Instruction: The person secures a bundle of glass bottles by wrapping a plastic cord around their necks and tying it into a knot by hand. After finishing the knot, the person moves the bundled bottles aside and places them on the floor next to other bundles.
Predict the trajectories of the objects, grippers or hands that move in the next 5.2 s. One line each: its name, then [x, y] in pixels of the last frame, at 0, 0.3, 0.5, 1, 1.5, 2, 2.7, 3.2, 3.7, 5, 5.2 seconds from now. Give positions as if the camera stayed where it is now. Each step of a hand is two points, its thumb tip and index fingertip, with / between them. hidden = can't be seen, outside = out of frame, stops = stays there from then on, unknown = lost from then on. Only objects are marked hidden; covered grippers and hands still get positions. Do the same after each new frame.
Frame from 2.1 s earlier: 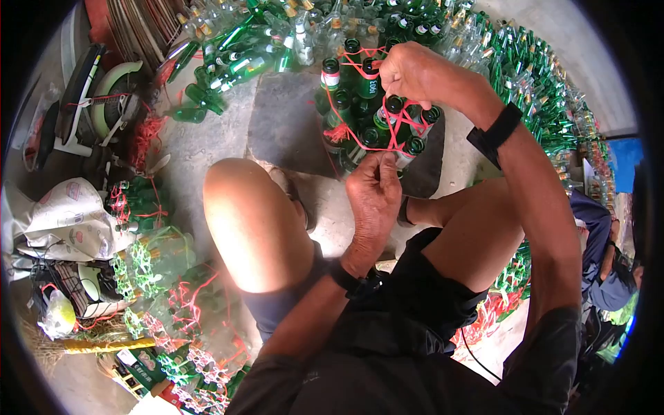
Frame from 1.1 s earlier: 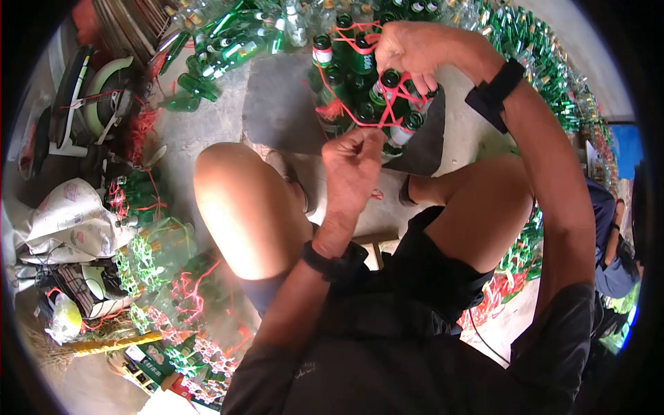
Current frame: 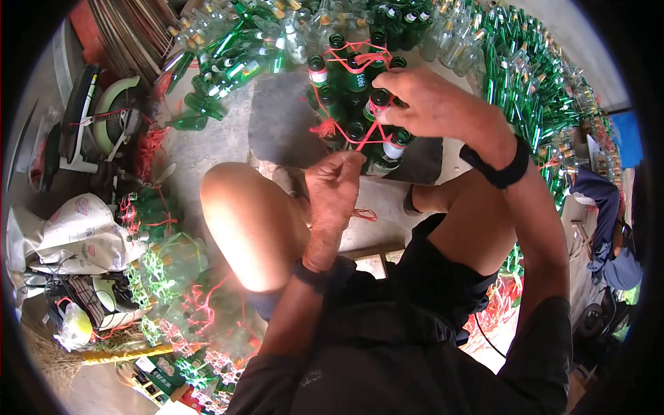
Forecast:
bundle of green glass bottles: [363, 104] [362, 104] [362, 105] [358, 104] [361, 102] [365, 90] [361, 96] [357, 97] stops
red plastic cord: [365, 139] [365, 139] [364, 140] [358, 142] [359, 140] [370, 127] [362, 132] [336, 130] [340, 126] [346, 119] [353, 117]
left hand: [357, 156]/[364, 157] [354, 157]/[359, 158] [352, 156]/[357, 157] [348, 155]/[354, 158] [345, 159]/[349, 160] [353, 115]/[354, 120] [337, 125]/[337, 120] [329, 134]/[332, 130] [337, 124]/[338, 121] [345, 120]/[347, 121] [344, 124]/[349, 119]
right hand: [389, 115]/[382, 91] [379, 104]/[384, 93] [381, 103]/[377, 84] [377, 136]/[383, 90] [376, 133]/[379, 93] [378, 129]/[380, 100] [379, 131]/[381, 98] [378, 135]/[377, 87] [366, 115]/[355, 114] [385, 105]/[396, 101] [397, 100]/[410, 98]

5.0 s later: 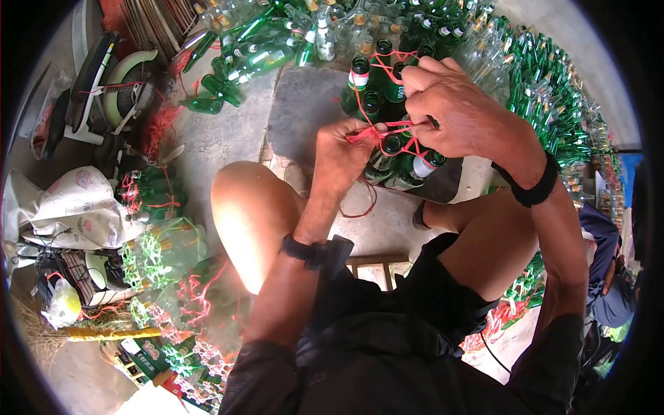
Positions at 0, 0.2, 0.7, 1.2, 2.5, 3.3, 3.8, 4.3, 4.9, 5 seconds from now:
red plastic cord: [384, 131] [391, 130] [396, 125] [395, 123] [388, 125] [388, 123] [387, 124] stops
left hand: [380, 131]/[382, 132] [379, 135]/[385, 130] [379, 134]/[386, 128] [382, 133]/[387, 127] [366, 129]/[364, 115] [367, 126]/[362, 90] [360, 126]/[357, 102] [367, 137]/[359, 113] stops
right hand: [427, 124]/[440, 123] [439, 120]/[452, 121] [435, 106]/[445, 105] [433, 100]/[435, 98] [430, 149]/[444, 137] [427, 166]/[430, 137] [441, 147]/[444, 136] [448, 131]/[444, 119] [402, 151]/[409, 128] [400, 148]/[408, 123]

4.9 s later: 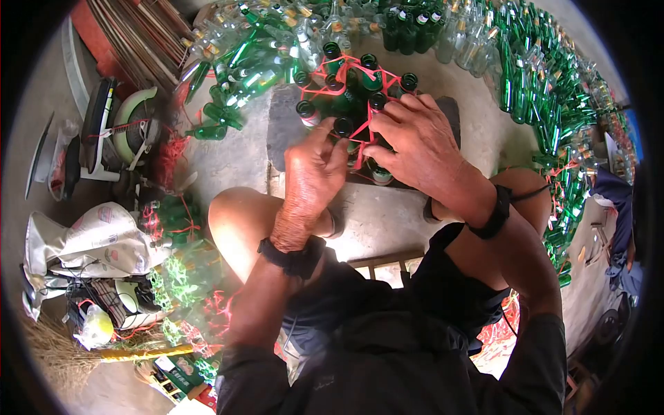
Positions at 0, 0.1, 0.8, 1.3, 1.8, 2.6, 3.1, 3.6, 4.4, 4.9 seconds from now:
bundle of green glass bottles: [357, 108] [357, 108] [355, 109] [356, 109] [357, 106] [360, 105] [352, 109] [353, 109] [348, 111] [339, 113]
red plastic cord: [361, 133] [361, 133] [359, 132] [362, 129] [362, 127] [350, 134] [348, 134] [349, 134] [333, 131] [336, 128]
left hand: [341, 144]/[332, 121] [342, 143]/[332, 122] [341, 141]/[335, 116] [339, 145]/[333, 125] [343, 144]/[336, 146] [337, 108]/[336, 107] [326, 121]/[326, 118] [323, 125]/[322, 124] [319, 136]/[324, 138] [324, 130]/[329, 132]
right hand: [378, 151]/[379, 128] [376, 148]/[378, 123] [368, 141]/[372, 115] [375, 129]/[375, 100] [375, 126]/[377, 107] [371, 131]/[375, 110] [369, 137]/[369, 96] [368, 132]/[372, 101] [369, 138]/[365, 109] [365, 116]/[356, 93]

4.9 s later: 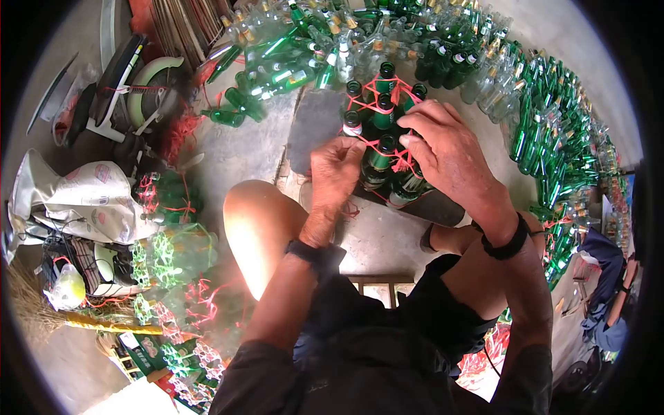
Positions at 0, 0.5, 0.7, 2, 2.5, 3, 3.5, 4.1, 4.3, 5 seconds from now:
red plastic cord: [371, 144] [369, 141] [369, 141] [383, 125] [382, 120] [381, 121] [380, 122] [373, 129] [372, 127] [366, 131]
left hand: [361, 143]/[364, 146] [368, 138]/[370, 151] [370, 137]/[372, 149] [373, 138]/[376, 150] [371, 138]/[378, 146] [371, 140]/[380, 140] [371, 140]/[378, 146] [363, 146]/[372, 147] [362, 144]/[370, 145] [352, 145]/[360, 148]
right hand: [411, 141]/[410, 119] [399, 142]/[369, 137] [400, 141]/[370, 139] [401, 101]/[411, 99] [398, 87]/[402, 89] [390, 82]/[390, 84] [387, 83]/[388, 85] [390, 118]/[388, 91] [377, 152]/[383, 98] [380, 139]/[384, 97]

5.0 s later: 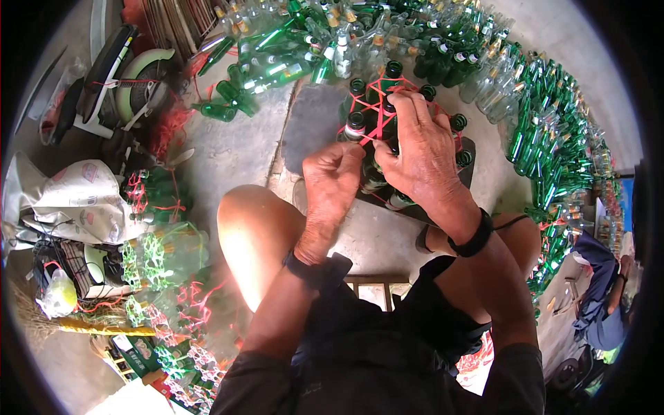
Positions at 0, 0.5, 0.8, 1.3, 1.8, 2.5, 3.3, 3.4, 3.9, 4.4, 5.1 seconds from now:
bundle of green glass bottles: [392, 131] [399, 138] [402, 145] [403, 141] [409, 139] stops
red plastic cord: [371, 133] [374, 135] [377, 138] [383, 143] [397, 161] [399, 159] [395, 168] [395, 165] [401, 166] stops
left hand: [356, 148]/[363, 150] [355, 147]/[362, 151] [359, 145]/[362, 153] [368, 157]/[370, 163] [391, 179]/[398, 179] [386, 180]/[392, 182] [385, 215]/[388, 213] [373, 216]/[377, 212] [378, 172]/[395, 155] [393, 168]/[400, 162] [387, 163]/[395, 156]
right hand: [386, 143]/[393, 98] [417, 174]/[424, 140] [416, 186]/[433, 166] [426, 182]/[432, 159] [461, 164]/[461, 145] [459, 249]/[463, 243] [387, 180]/[394, 191] [389, 179]/[397, 190] [393, 177]/[397, 188] [402, 166]/[402, 185] [401, 152]/[399, 172]

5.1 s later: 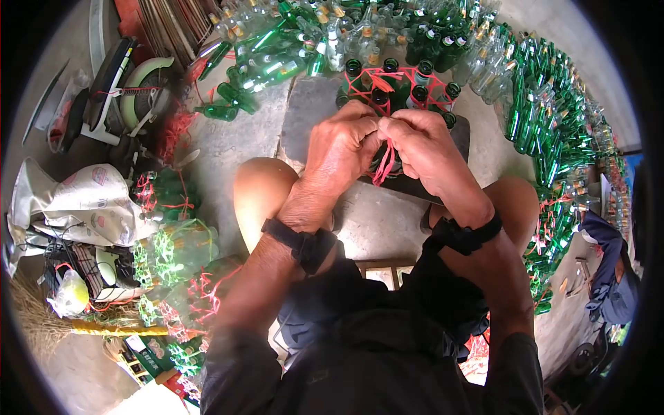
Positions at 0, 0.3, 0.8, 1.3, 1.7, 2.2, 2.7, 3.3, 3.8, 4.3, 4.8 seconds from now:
red plastic cord: [386, 139] [387, 140] [397, 126] [393, 117] stops
right hand: [383, 120]/[384, 139] [384, 122]/[384, 140] [403, 128]/[406, 140] [411, 108]/[404, 104] [403, 107]/[398, 101] [400, 111]/[396, 94] [407, 112]/[397, 92] [409, 107]/[399, 95] [402, 111]/[398, 94] [398, 112]/[393, 94] [403, 115]/[398, 94]

